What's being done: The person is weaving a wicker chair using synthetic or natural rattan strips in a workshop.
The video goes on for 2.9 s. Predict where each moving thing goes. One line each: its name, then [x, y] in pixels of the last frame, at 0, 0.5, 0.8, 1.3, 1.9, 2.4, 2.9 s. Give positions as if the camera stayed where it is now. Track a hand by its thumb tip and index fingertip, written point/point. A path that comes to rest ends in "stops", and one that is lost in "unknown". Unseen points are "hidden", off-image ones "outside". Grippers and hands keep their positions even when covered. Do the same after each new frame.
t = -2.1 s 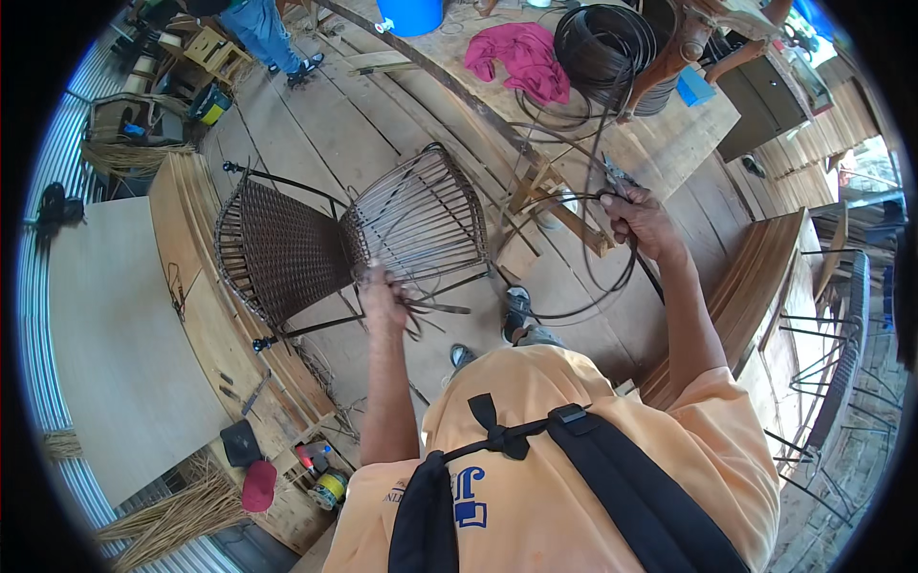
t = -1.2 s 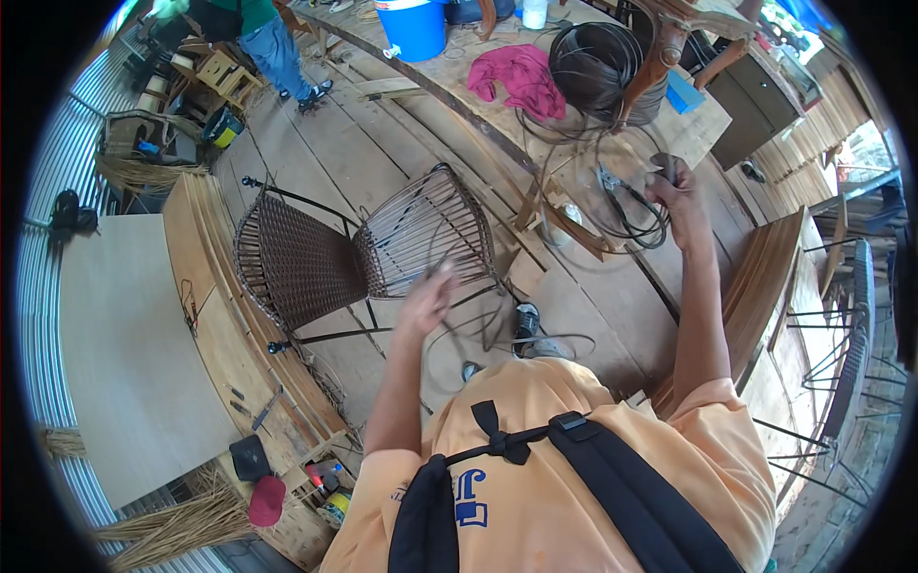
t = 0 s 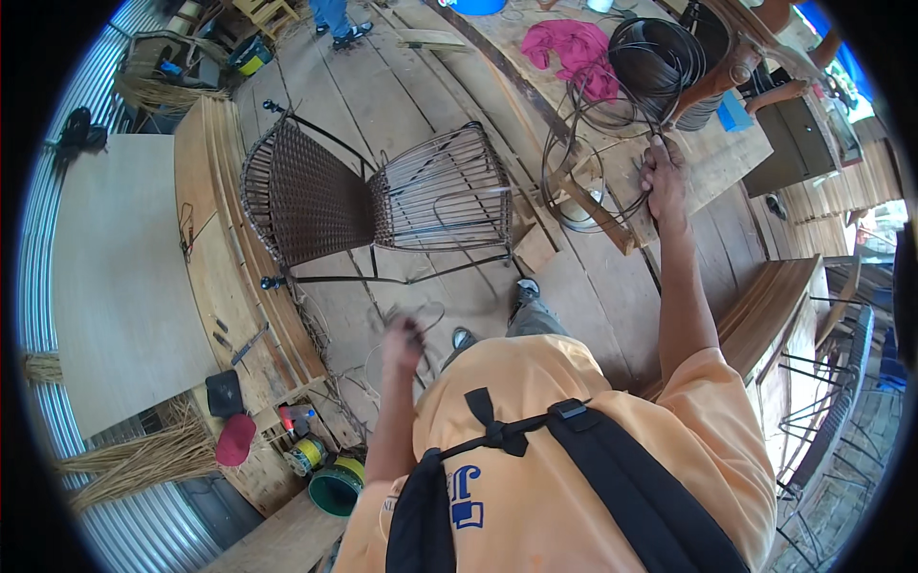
long dark brown rattan strip: [495, 265] [553, 163] [552, 169] [502, 165] outside [366, 387] [379, 356]
left hand: [407, 316]/[410, 318] [579, 167]/[561, 152] [556, 128]/[560, 136] [374, 151]/[377, 148] unknown
right hand: [655, 139]/[650, 144] [673, 132]/[664, 135] [657, 141]/[653, 147] [641, 101]/[640, 110] [661, 68]/[671, 57] [692, 60]/[682, 61] [674, 66]/[672, 63]

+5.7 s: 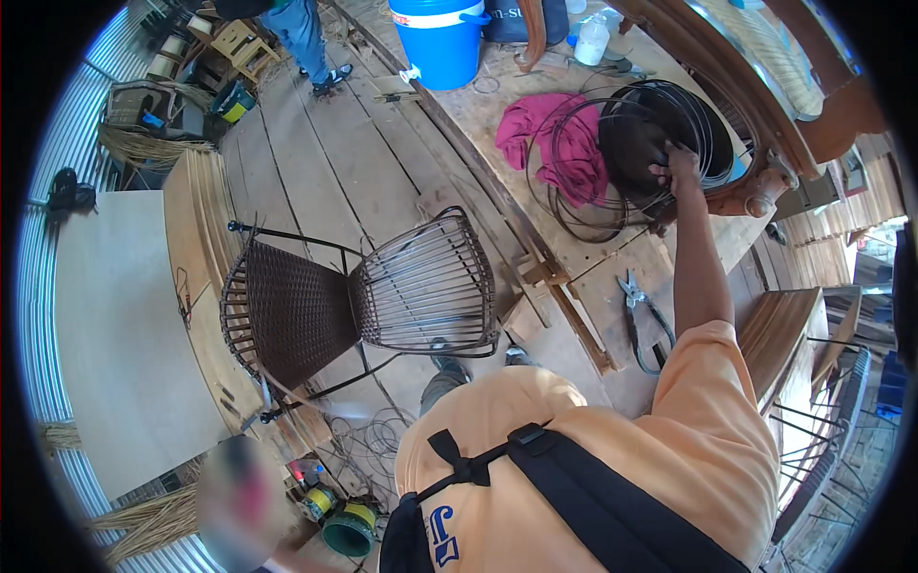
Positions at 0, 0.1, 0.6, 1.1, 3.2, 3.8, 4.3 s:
long dark brown rattan strip: [366, 430] [384, 428] [574, 131] [373, 471] hidden [273, 379] [381, 444]
large coil of dark rattan: [657, 138] [659, 142] [651, 131] [646, 120] [674, 168] [663, 141] [647, 133]
left hand: [221, 478]/[207, 468] [351, 341]/[327, 314] [614, 147]/[601, 139] unknown
right hand: [666, 140]/[666, 138] [666, 143]/[665, 141] [651, 136]/[646, 142] [660, 141]/[666, 117] [701, 149]/[702, 153] [625, 124]/[633, 107] [611, 320]/[638, 286]

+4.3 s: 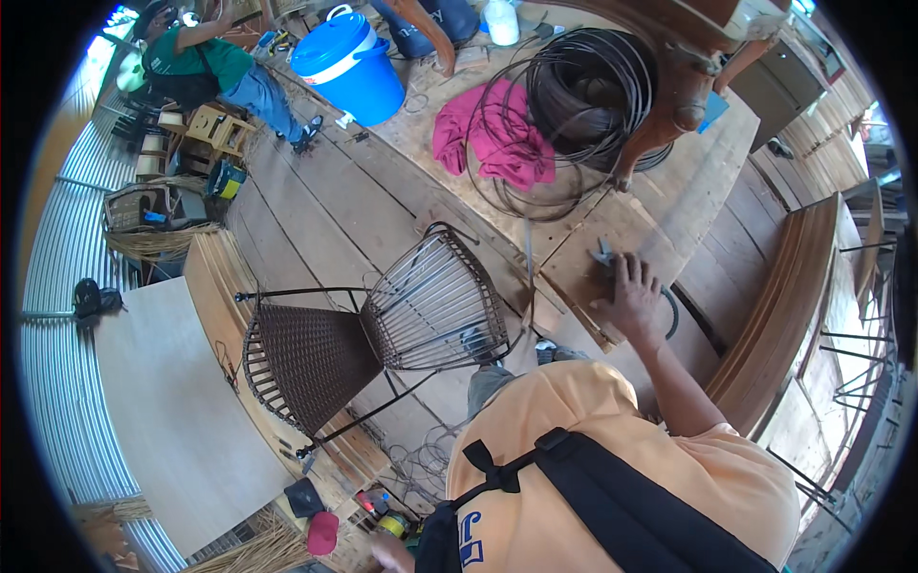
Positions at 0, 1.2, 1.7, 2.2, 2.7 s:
metal snips with dark handles: [617, 272] [492, 377] [497, 440] [503, 430] hidden
long dark brown rattan strip: [416, 461] [423, 404] [406, 530] [420, 548] [411, 548]
left hand: [369, 502]/[366, 502] [427, 434]/[430, 431] [481, 487]/[493, 481] [471, 529]/[474, 525] outside
right hand: [603, 296]/[622, 253] [509, 397]/[488, 365] [513, 449]/[505, 423] [515, 432]/[520, 418] [592, 186]/[597, 151]

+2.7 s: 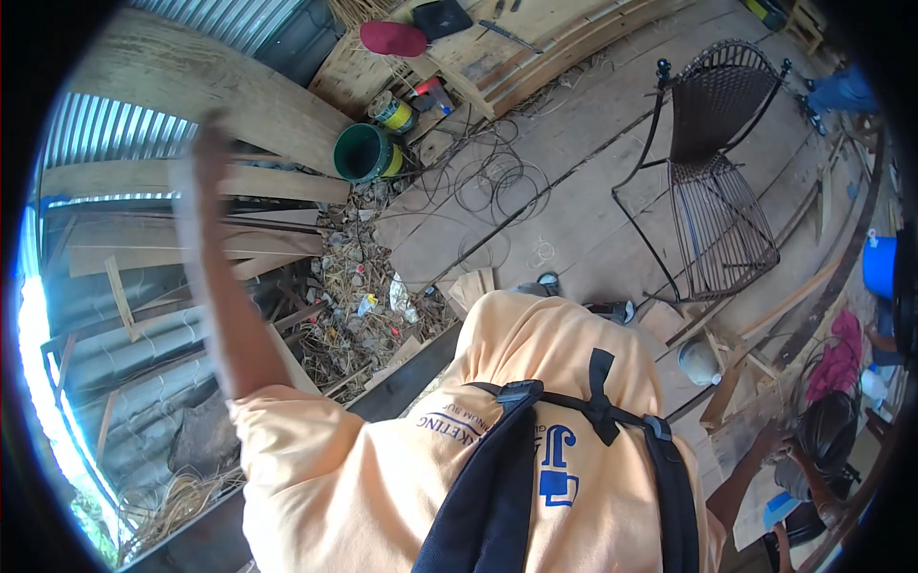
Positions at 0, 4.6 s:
long dark brown rattan strip: [488, 175] [382, 125]
left hand: [224, 144]/[229, 126] [271, 71]/[274, 90]

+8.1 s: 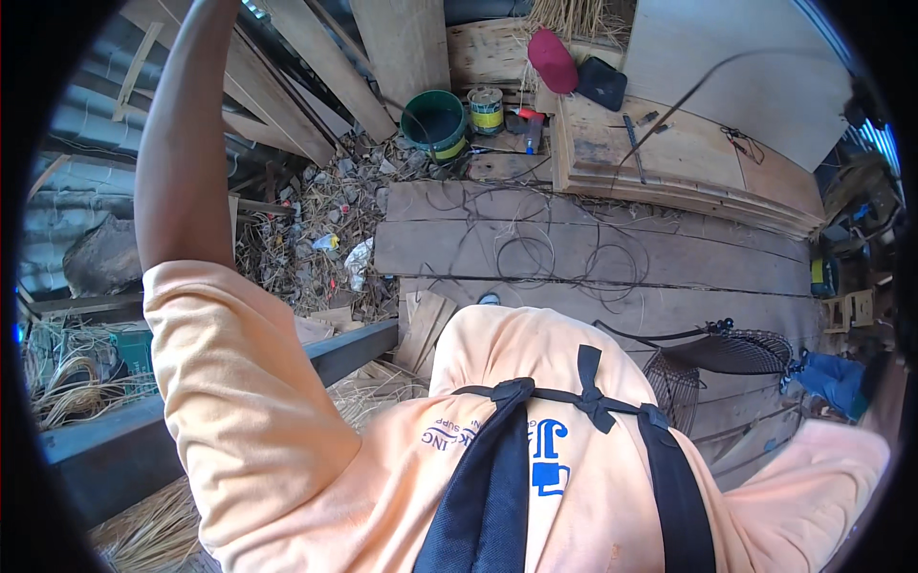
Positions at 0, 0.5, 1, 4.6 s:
long dark brown rattan strip: [574, 244] [558, 244] [583, 234] [577, 268]
left hand: outside [124, 79]/[118, 85] outside unknown

